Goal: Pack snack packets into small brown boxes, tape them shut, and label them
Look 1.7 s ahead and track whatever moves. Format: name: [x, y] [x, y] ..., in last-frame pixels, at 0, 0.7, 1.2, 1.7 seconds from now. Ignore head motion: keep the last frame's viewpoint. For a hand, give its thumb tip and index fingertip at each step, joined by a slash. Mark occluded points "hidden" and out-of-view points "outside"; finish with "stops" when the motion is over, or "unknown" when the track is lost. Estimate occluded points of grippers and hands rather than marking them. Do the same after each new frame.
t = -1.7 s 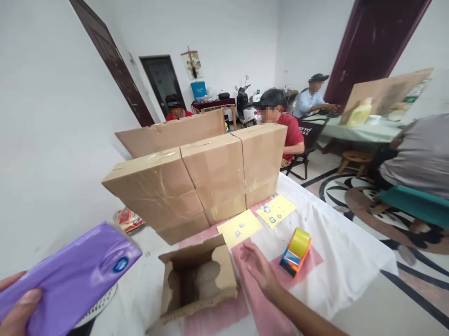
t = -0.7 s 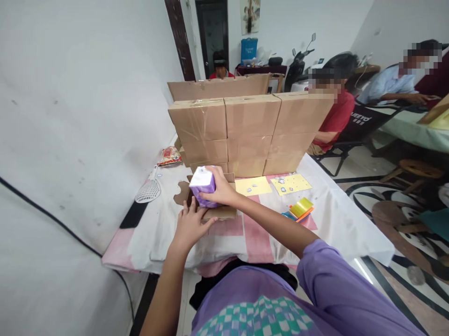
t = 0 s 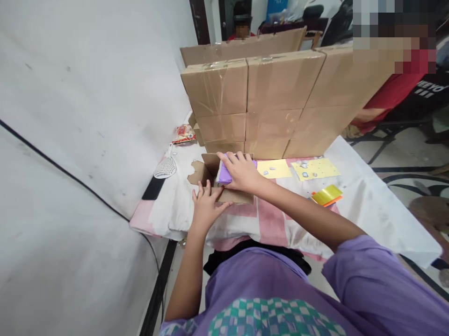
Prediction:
small brown cardboard box: [222, 185] [224, 178] stops
left hand: [230, 202]/[222, 187] [221, 203]/[218, 194] [212, 199]/[195, 175] [208, 179]/[191, 166]
right hand: [225, 183]/[219, 154] [232, 180]/[236, 181] [256, 167]/[257, 158] [252, 163]/[252, 151]

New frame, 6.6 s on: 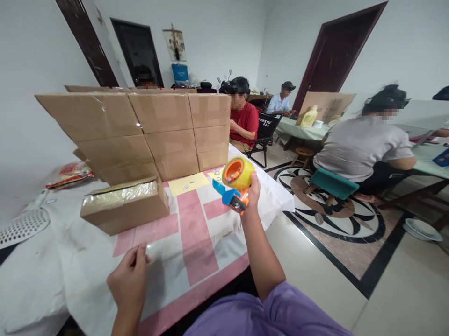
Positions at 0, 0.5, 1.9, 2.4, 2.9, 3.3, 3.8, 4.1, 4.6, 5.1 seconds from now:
orange and blue tape dispenser with yellow roll: [234, 184] [216, 192] [217, 185] stops
strip of clear tape: [149, 248] [142, 228] [145, 182] [144, 182] [147, 180] [142, 172] [149, 181] [146, 181] [135, 175] [146, 183]
left hand: [145, 243]/[147, 247] [140, 229]/[143, 229] [149, 199]/[136, 180] [149, 200]/[145, 186] [149, 200]/[144, 185] [150, 198]/[132, 179] [148, 199]/[144, 184] [149, 199]/[142, 183] [151, 198]/[125, 179] [149, 200]/[145, 184]
right hand: [251, 170]/[232, 169] [219, 182]/[220, 182] [149, 174]/[151, 177] [150, 175]/[151, 178] [153, 173]/[153, 176] [145, 166]/[149, 170] [158, 177]/[158, 179] [155, 174]/[155, 177] [136, 171]/[139, 174] [153, 180]/[154, 183]

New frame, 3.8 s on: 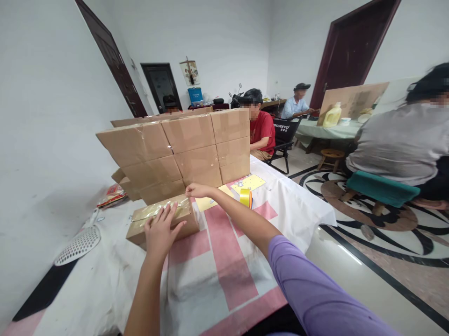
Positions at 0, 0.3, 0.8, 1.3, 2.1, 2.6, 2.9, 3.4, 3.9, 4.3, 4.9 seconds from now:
small brown cardboard box: [162, 221] [162, 220] [162, 221] [162, 220] [163, 222] [163, 223] [163, 223] [164, 220] [166, 214] [172, 211] [174, 210]
strip of clear tape: [180, 200] [178, 200] [169, 195] [178, 202] [176, 204] [178, 203] [178, 202] [177, 204] [169, 208] stops
left hand: [182, 218]/[177, 203] [182, 218]/[176, 202] [184, 217]/[161, 200] [182, 219]/[177, 204] [181, 219]/[181, 208] [181, 219]/[180, 209] [187, 217]/[189, 207] [191, 218]/[190, 204] [191, 217]/[188, 202] stops
right hand: [189, 196]/[189, 197] [185, 193]/[186, 196] [172, 192]/[174, 195] [184, 199]/[185, 202] [183, 199]/[184, 200] [184, 197]/[187, 193] [184, 197]/[188, 194] [186, 196]/[191, 197] [265, 170]/[264, 172] [271, 191]/[268, 189] [262, 181]/[260, 180]

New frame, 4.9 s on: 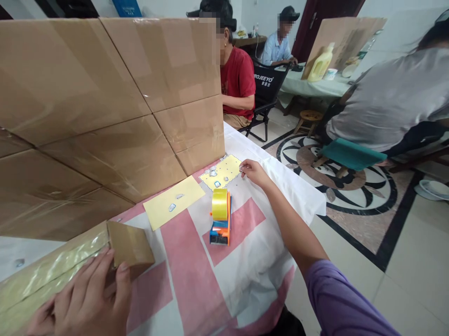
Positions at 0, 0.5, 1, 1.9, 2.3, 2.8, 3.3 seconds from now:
small brown cardboard box: [70, 280] [61, 282] outside stops
small blue-edged white label: [240, 169] [231, 170] [130, 207] [112, 208] [118, 207] [127, 211] [133, 207]
left hand: [123, 266]/[109, 248] [123, 265]/[108, 247] [136, 213]/[134, 213] [107, 212]/[98, 213] [113, 215]/[107, 218] [108, 223]/[116, 226] [112, 219]/[118, 225]
right hand: [242, 169]/[240, 168] [229, 170]/[232, 164] [123, 215]/[132, 195] [117, 207]/[115, 216] [127, 211]/[119, 218] [139, 207]/[137, 221] [147, 194]/[147, 207]

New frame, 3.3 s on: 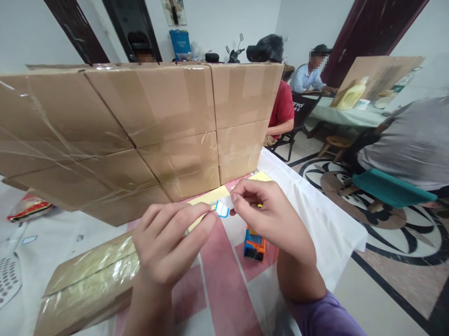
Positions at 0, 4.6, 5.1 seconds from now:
small blue-edged white label: [222, 209] [176, 200] [194, 208]
left hand: [204, 216]/[213, 222] [181, 206]/[169, 190] [194, 207]/[195, 199]
right hand: [233, 200]/[235, 212] [201, 231]/[201, 226] [199, 221]/[197, 227]

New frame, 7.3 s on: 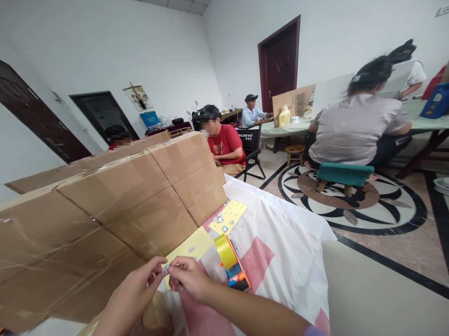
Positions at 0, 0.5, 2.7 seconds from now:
small brown cardboard box: [149, 317] [149, 317] outside
small blue-edged white label: [166, 270] [166, 271] [158, 304]
left hand: [166, 270]/[168, 267] [164, 271]/[169, 268] outside
right hand: [167, 269]/[169, 272] [166, 268]/[170, 274] [162, 298]/[158, 305]

